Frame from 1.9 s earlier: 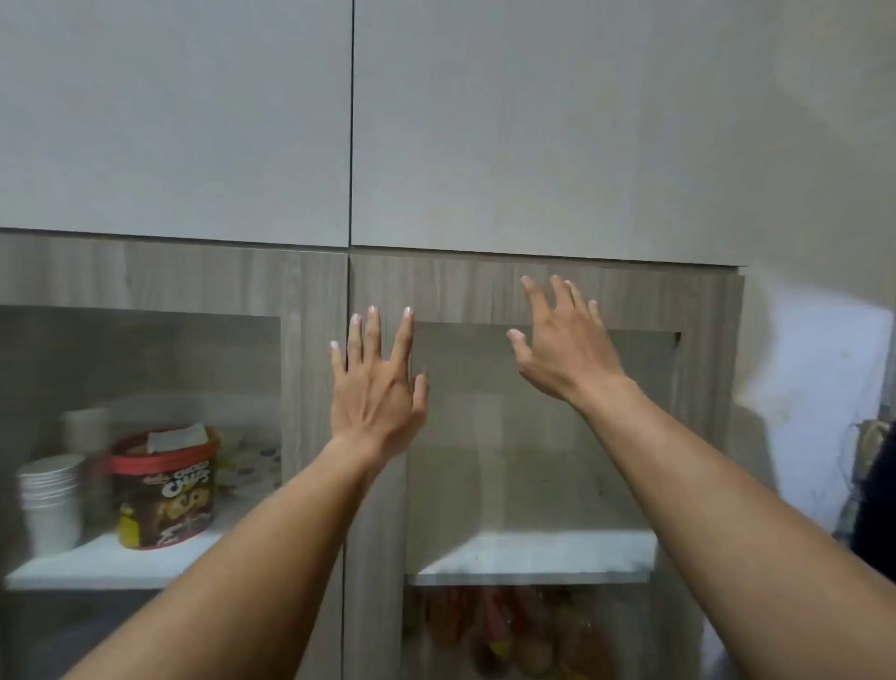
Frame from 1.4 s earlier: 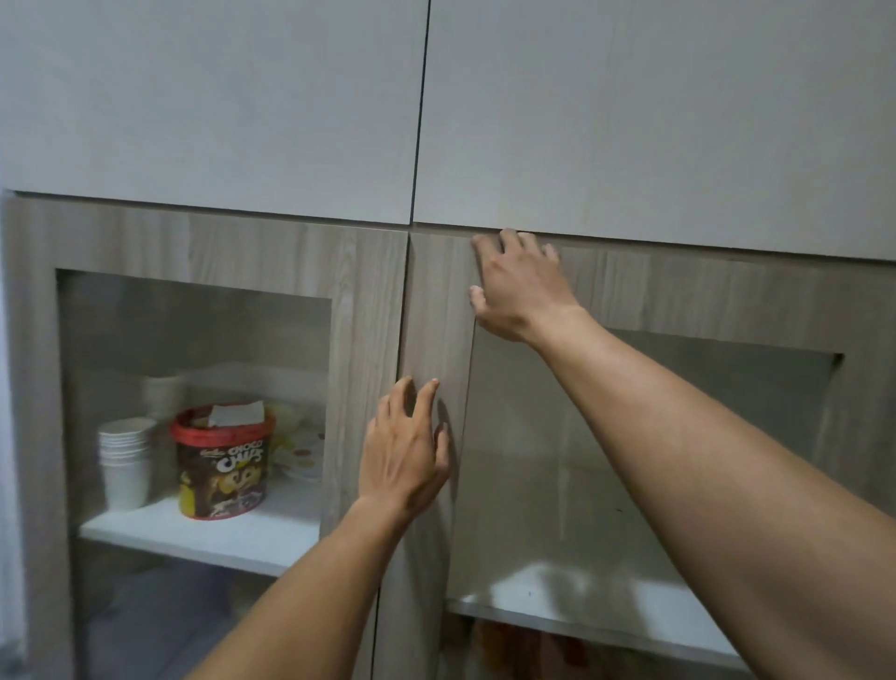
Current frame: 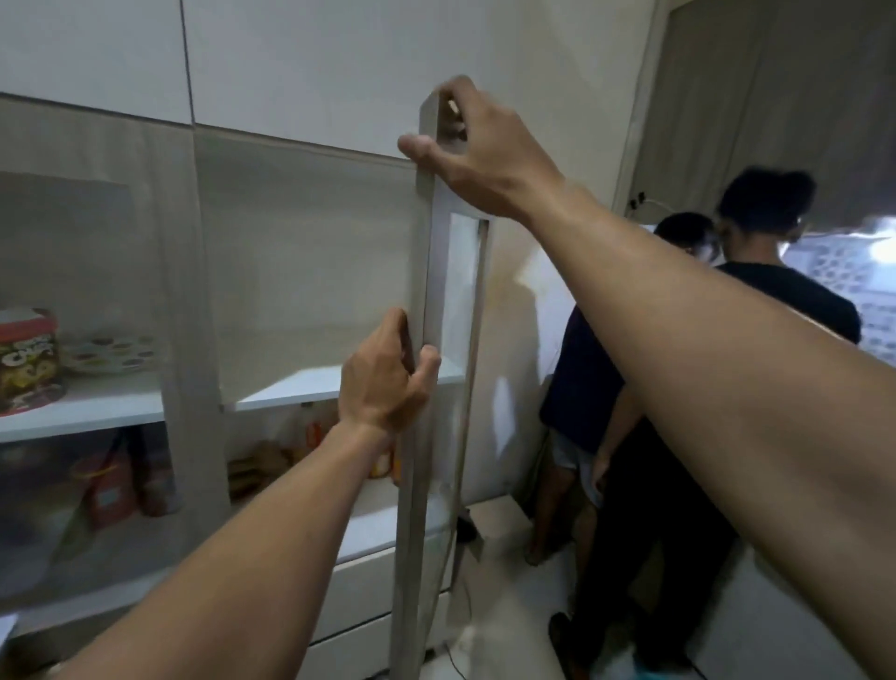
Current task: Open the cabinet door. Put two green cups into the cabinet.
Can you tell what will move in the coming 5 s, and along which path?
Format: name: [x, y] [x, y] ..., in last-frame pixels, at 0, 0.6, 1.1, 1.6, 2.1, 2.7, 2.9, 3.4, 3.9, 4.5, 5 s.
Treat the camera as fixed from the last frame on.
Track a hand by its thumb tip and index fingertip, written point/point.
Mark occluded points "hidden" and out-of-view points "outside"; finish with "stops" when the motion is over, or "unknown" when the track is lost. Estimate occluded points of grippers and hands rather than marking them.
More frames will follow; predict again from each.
wood-framed glass cabinet door: [445, 414] [595, 431] [621, 401] [626, 394] [580, 388] stops
left hand: [430, 343]/[411, 344] [746, 374]/[697, 285] [801, 359]/[753, 287] [804, 339]/[759, 285] [629, 295]/[615, 256] [294, 331]/[267, 294] [148, 361]/[107, 322] outside outside outside outside
right hand: [404, 136]/[433, 113] [772, 196]/[784, 139] [836, 222]/[854, 162] [840, 226]/[847, 167] [701, 229]/[693, 181] [352, 276]/[349, 229] [212, 301]/[214, 251] outside outside outside outside

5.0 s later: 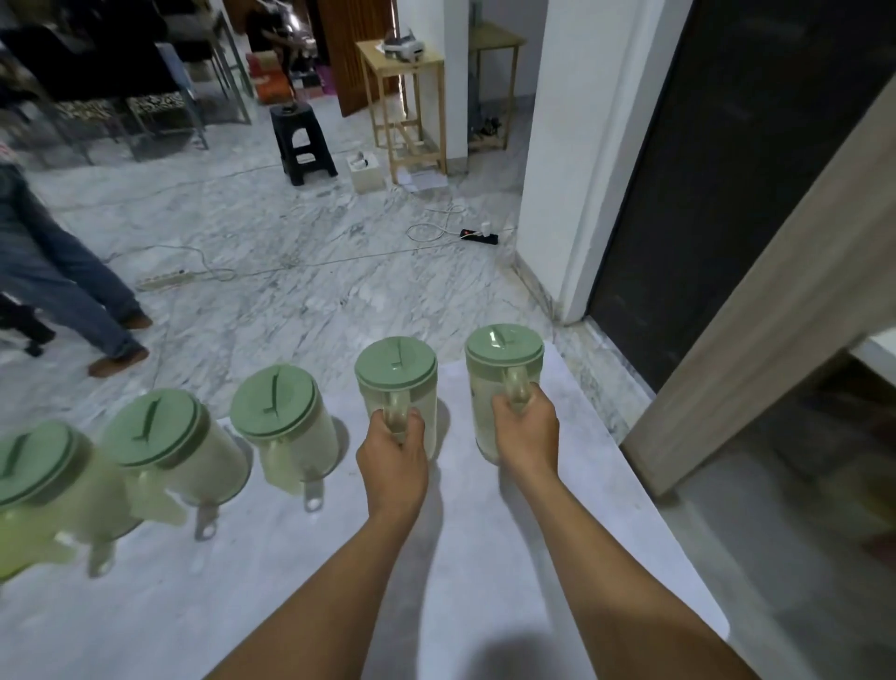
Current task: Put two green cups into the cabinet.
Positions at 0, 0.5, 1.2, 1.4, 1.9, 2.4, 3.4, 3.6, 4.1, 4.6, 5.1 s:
pale green lidded cup: [504, 386] [552, 358] hidden hidden hidden hidden hidden hidden hidden hidden hidden
pale green lidded cup: [398, 393] [399, 352] hidden hidden hidden hidden hidden hidden hidden hidden hidden
left hand: [409, 408]/[411, 424] [387, 360]/[387, 392] unknown
right hand: [502, 396]/[502, 397] [550, 376]/[547, 395] unknown

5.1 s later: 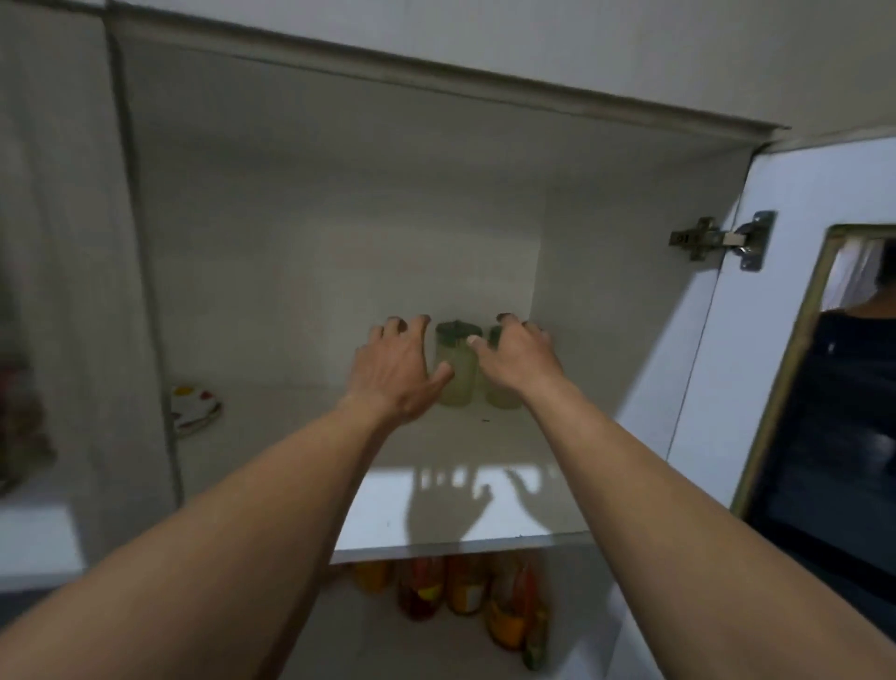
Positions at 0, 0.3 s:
left hand: [448, 359]/[422, 318] [217, 369]/[185, 304]
right hand: [472, 336]/[498, 326] [294, 346]/[352, 310]

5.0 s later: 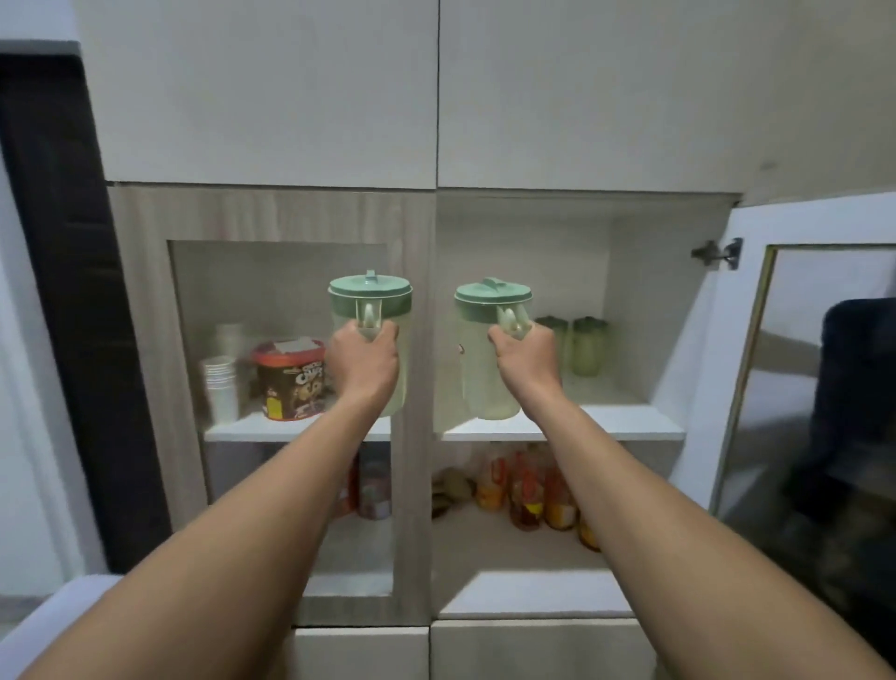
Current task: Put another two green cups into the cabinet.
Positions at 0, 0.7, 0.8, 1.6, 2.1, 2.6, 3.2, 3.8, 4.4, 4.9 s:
pale green lidded cup: [493, 348] [585, 350] [583, 346] [541, 359] [522, 355] [513, 352] stops
pale green lidded cup: [371, 341] [507, 334] [507, 327] [494, 342] [480, 352] [472, 350] stops
left hand: [386, 323]/[389, 339] [523, 318]/[526, 332] [523, 312]/[524, 326] [506, 327]/[504, 335] [496, 340]/[493, 344] [490, 336]/[488, 342] [506, 331]/[476, 331] [530, 328]/[513, 313] [378, 339]/[349, 326] [5, 520]/outside
right hand: [492, 330]/[493, 343] [591, 333]/[588, 340] [587, 329]/[583, 336] [545, 346]/[549, 348] [523, 344]/[529, 346] [515, 339]/[519, 343] [517, 331]/[539, 329] [558, 326]/[577, 313] [427, 313]/[434, 289] [136, 427]/[147, 376]

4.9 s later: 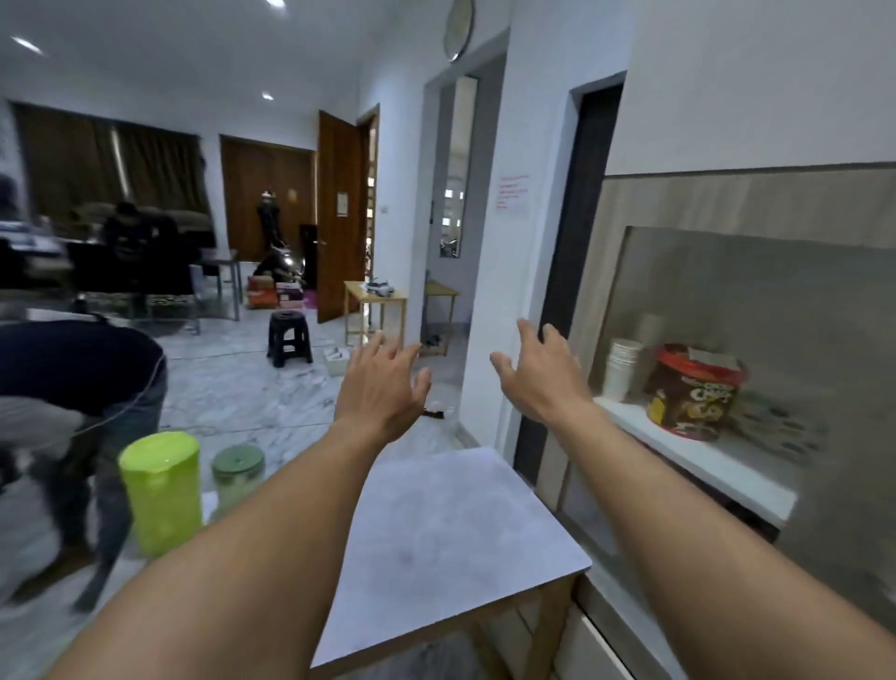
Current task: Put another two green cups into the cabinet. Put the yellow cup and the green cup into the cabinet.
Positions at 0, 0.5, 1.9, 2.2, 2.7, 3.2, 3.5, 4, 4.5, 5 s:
pale green lidded cup: [238, 475] [238, 475] [221, 478] [222, 462] [259, 388] [396, 359] [531, 378] outside outside outside
large yellow lidded cup: [162, 491] [162, 491] [151, 479] [150, 473] [197, 390] [318, 338] [422, 343] [718, 418] outside outside
left hand: [427, 367]/[416, 347] [211, 408]/[202, 387] [149, 482]/[153, 492] [143, 464]/[144, 479] [184, 370]/[178, 387] [313, 304]/[306, 324] [427, 296]/[419, 325] [752, 334]/[722, 380] outside outside
right hand: [499, 350]/[525, 320] [271, 372]/[300, 348] [221, 490]/[228, 492] [224, 472]/[230, 476] [277, 391]/[275, 396] [413, 347]/[418, 354] [556, 359]/[556, 374] outside outside outside

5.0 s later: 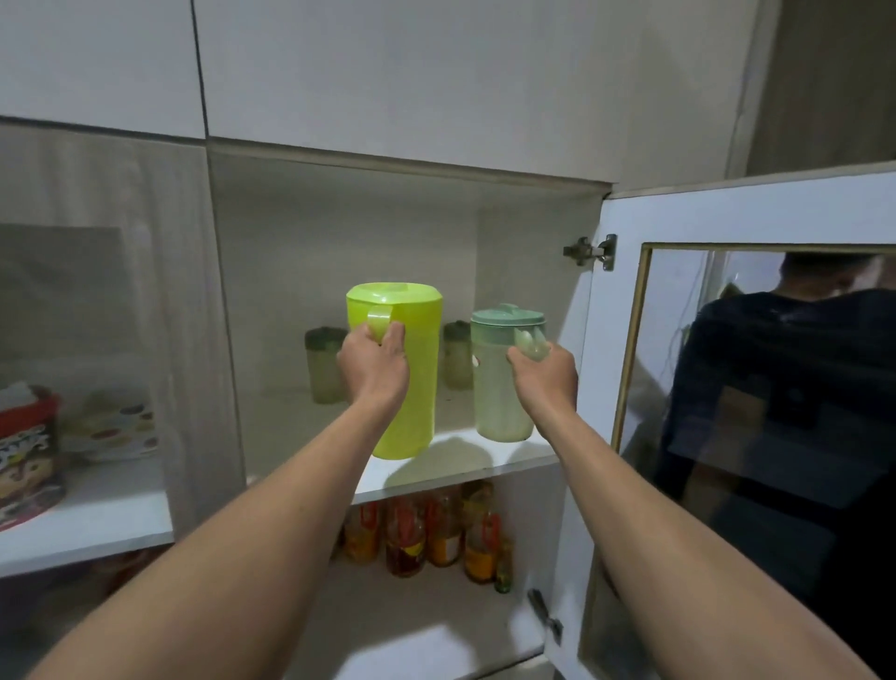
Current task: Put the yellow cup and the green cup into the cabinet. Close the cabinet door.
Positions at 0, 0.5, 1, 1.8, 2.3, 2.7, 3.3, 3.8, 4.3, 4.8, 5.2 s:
wood-framed glass cabinet door: [742, 456] [742, 456] [742, 456] [742, 456] [742, 456] [742, 456] [805, 482] [776, 476] [801, 506] [775, 606] [506, 547]
pale green lidded cup: [507, 373] [490, 363] [480, 358] [477, 374] stops
large yellow lidded cup: [395, 369] [417, 362] stops
left hand: [388, 325]/[390, 350] [414, 330]/[414, 351] [421, 344]/[422, 360] [436, 337]/[407, 336] [448, 313]/[432, 301] [529, 280]/[519, 269] outside outside outside outside outside/[444, 8]
right hand: [514, 349]/[515, 355] [494, 350]/[496, 353] [477, 360]/[480, 360] [465, 358]/[490, 358] [497, 340]/[504, 323] [605, 297]/[610, 271] outside outside outside outside [463, 106]/[496, 75]

